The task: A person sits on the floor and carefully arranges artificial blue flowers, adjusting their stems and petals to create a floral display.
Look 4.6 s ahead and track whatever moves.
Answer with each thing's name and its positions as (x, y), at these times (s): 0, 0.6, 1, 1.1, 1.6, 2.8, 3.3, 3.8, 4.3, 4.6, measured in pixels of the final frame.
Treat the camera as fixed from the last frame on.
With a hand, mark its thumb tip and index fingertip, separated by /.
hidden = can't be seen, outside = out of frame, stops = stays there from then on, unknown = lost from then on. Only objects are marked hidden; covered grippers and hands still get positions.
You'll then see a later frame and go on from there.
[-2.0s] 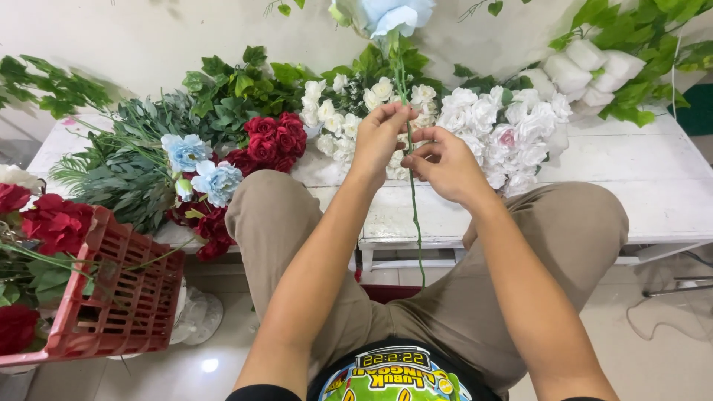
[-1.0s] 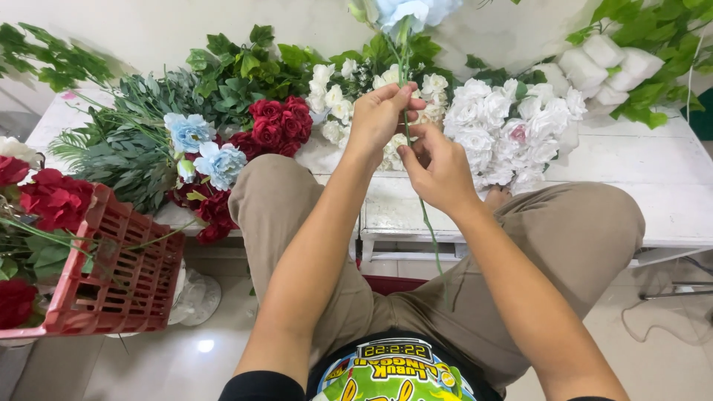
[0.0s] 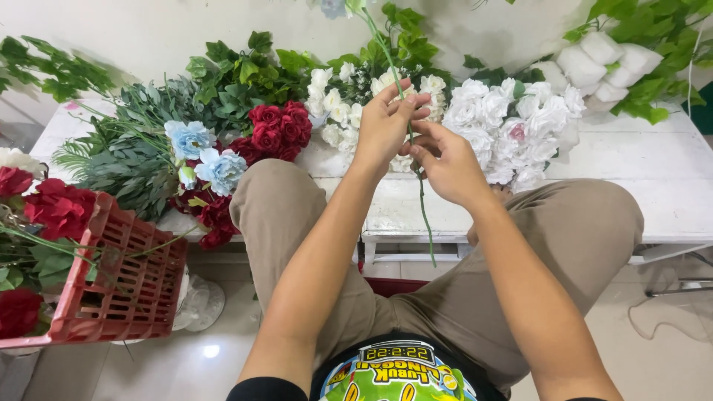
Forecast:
light blue artificial flower with long green stem: (394, 69) (404, 52) (388, 47) (380, 44) (374, 48) (368, 71) (360, 48) (361, 51) (365, 47) (383, 48)
left hand: (409, 95)/(407, 80) (408, 94)/(409, 77) (399, 93)/(397, 69) (396, 87)/(392, 63) (411, 101)/(399, 77) (398, 85)/(386, 72) (395, 94)/(380, 58) (399, 90)/(373, 63) (407, 104)/(382, 64) (406, 108)/(389, 68)
right hand: (414, 149)/(407, 127) (415, 150)/(413, 122) (406, 197)/(403, 193) (408, 199)/(402, 195) (421, 157)/(410, 147) (427, 136)/(416, 142) (421, 178)/(409, 170) (424, 163)/(416, 159) (425, 153)/(418, 157) (424, 162)/(420, 168)

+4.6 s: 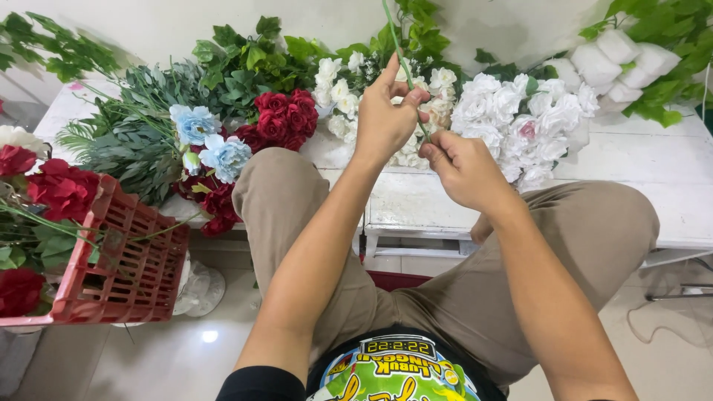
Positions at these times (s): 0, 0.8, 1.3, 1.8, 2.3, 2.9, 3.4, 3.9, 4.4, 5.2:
light blue artificial flower with long green stem: (393, 31) (392, 28) (421, 54) (490, 47) (488, 53) (478, 58) (453, 87) (404, 110) (444, 94) (435, 86)
left hand: (415, 96)/(398, 53) (412, 97)/(406, 58) (434, 111)/(433, 104) (443, 140)/(449, 115) (456, 158)/(468, 135) (451, 128)/(453, 118) (428, 123)/(430, 115) (416, 95)/(412, 93) (457, 89)/(435, 87) (432, 88)/(424, 70)
right hand: (431, 152)/(427, 159) (418, 167)/(413, 169) (460, 80)/(448, 79) (463, 88)/(479, 62) (479, 77)/(498, 34) (492, 61)/(485, 54) (490, 64)/(481, 62) (408, 159)/(416, 113) (453, 114)/(453, 78) (422, 133)/(463, 65)

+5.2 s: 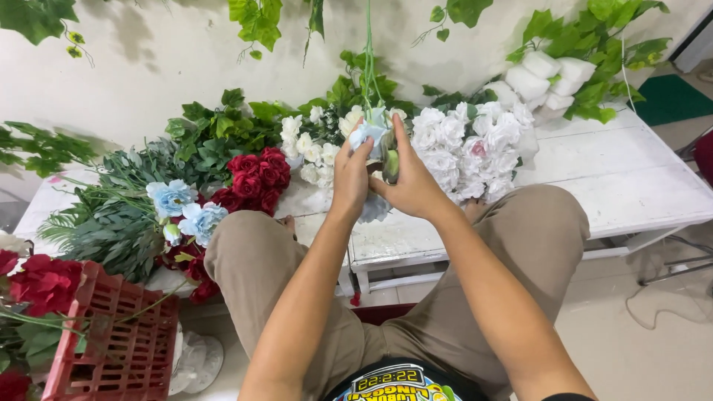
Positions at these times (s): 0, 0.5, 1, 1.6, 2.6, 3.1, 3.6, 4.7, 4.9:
light blue artificial flower with long green stem: (372, 134) (360, 135) (324, 178) (211, 239) (120, 198) (110, 188) (107, 170) (85, 165) (112, 178)
left hand: (370, 135)/(363, 120) (360, 126)/(351, 127) (331, 177)/(327, 178) (244, 232)/(231, 221) (151, 217)/(141, 214) (135, 217)/(126, 213) (145, 196)/(141, 192) (117, 188)/(100, 191) (139, 193)/(129, 206)
right hand: (368, 175)/(391, 113) (367, 164)/(384, 108) (342, 206)/(348, 188) (259, 247)/(245, 221) (191, 213)/(186, 201) (168, 208)/(162, 184) (164, 197)/(140, 183) (141, 195)/(128, 177) (162, 188)/(153, 168)

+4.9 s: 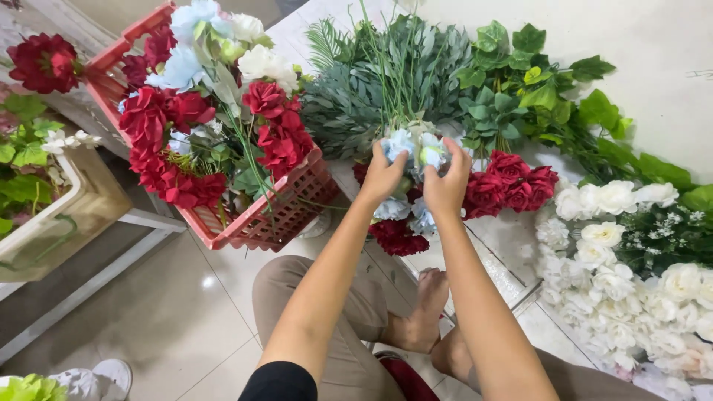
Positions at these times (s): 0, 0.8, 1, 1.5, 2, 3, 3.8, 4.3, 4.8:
light blue artificial flower with long green stem: (410, 150) (397, 145) (394, 145) (385, 147) (376, 154) (363, 174) stops
blue and pink artificial flower with pale leaves: (236, 123) (236, 123) (236, 123) (236, 123) (236, 123) (236, 123) (249, 120) (240, 110) (333, 108)
left hand: (407, 148)/(386, 137) (400, 135)/(372, 128) (385, 133)/(374, 120) (384, 144)/(364, 139) (368, 150)/(350, 148) (286, 186)/(273, 164) (269, 190)/(261, 173) (255, 188)/(252, 172) (332, 188)/(339, 172)
right hand: (430, 168)/(444, 136) (435, 135)/(408, 131) (416, 129)/(405, 131) (392, 160)/(395, 139) (378, 158)/(384, 138) (287, 176)/(284, 155) (268, 196)/(264, 181) (257, 184)/(259, 178) (349, 198)/(346, 185)

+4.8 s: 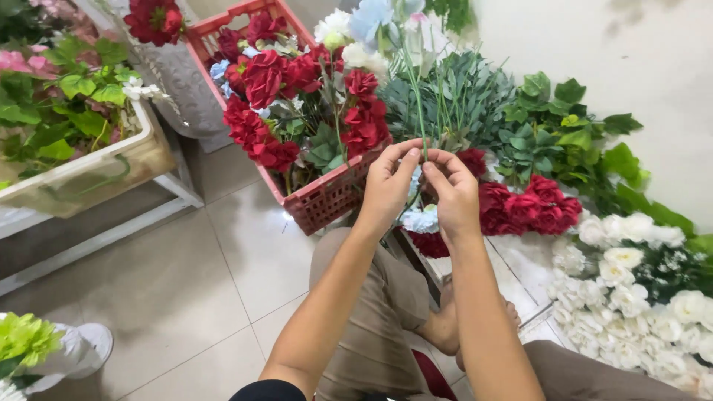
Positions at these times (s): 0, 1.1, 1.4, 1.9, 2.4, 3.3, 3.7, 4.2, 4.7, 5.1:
blue and pink artificial flower with pale leaves: (418, 95) outside outside outside outside outside outside outside outside outside
left hand: (414, 154)/(422, 143) outside outside outside outside outside outside outside outside outside
right hand: (427, 165)/(424, 156) outside outside outside outside outside outside outside outside outside

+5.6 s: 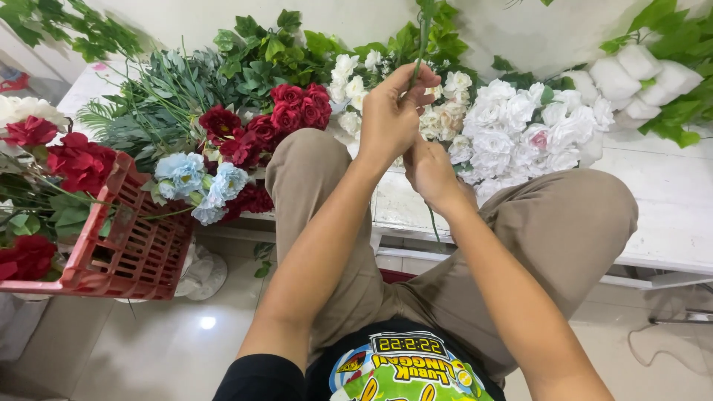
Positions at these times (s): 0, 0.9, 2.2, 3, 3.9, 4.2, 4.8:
blue and pink artificial flower with pale leaves: (423, 39) (393, 44) (405, 56) (378, 60) outside outside (479, 11)
left hand: (419, 93)/(433, 74) (416, 84)/(418, 66) (411, 101)/(419, 65) (392, 71)/(375, 34) (408, 83)/(414, 49) (444, 120)/(456, 94) (451, 121)/(461, 117)
right hand: (416, 139)/(411, 165) (430, 133)/(416, 151) (417, 133)/(413, 156) (421, 140)/(402, 156) (427, 117)/(422, 100) (441, 51)/(452, 26) (472, 39)/(469, 29)

